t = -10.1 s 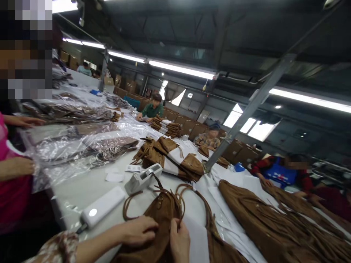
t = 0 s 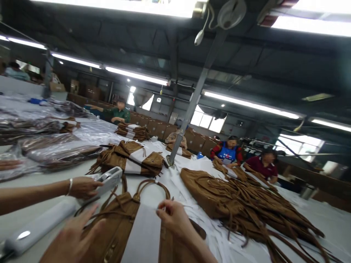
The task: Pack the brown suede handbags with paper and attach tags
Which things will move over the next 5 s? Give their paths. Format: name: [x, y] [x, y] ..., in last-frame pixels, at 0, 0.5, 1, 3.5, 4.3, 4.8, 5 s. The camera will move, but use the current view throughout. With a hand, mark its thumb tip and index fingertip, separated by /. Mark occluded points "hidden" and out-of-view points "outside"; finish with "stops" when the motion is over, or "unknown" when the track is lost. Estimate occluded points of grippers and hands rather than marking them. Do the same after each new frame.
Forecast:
white barcode hang tag: hidden [150, 232] [151, 217] [136, 202] [136, 201] stops
left hand: [110, 217]/[111, 199] [142, 195]/[138, 200] [147, 185]/[143, 191] [140, 182]/[140, 184] [140, 183]/[138, 186] [138, 177]/[138, 183] [137, 176]/[140, 178]
right hand: [159, 210]/[158, 214] [145, 200]/[143, 202] [148, 189]/[146, 192] [139, 184]/[138, 187] [141, 185]/[139, 190] [143, 187]/[142, 187] [145, 199]/[137, 193]

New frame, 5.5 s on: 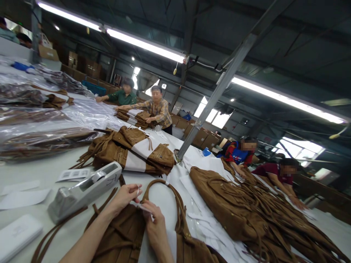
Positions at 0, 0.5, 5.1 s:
brown suede handbag with white paper band: [147, 245] [147, 245] [215, 243]
white barcode hang tag: [142, 208] [146, 207] [170, 167]
left hand: [144, 190]/[144, 186] [150, 201]/[150, 197] outside/[124, 212]
right hand: [148, 210]/[142, 205] [149, 204]/[145, 201] outside/[331, 254]

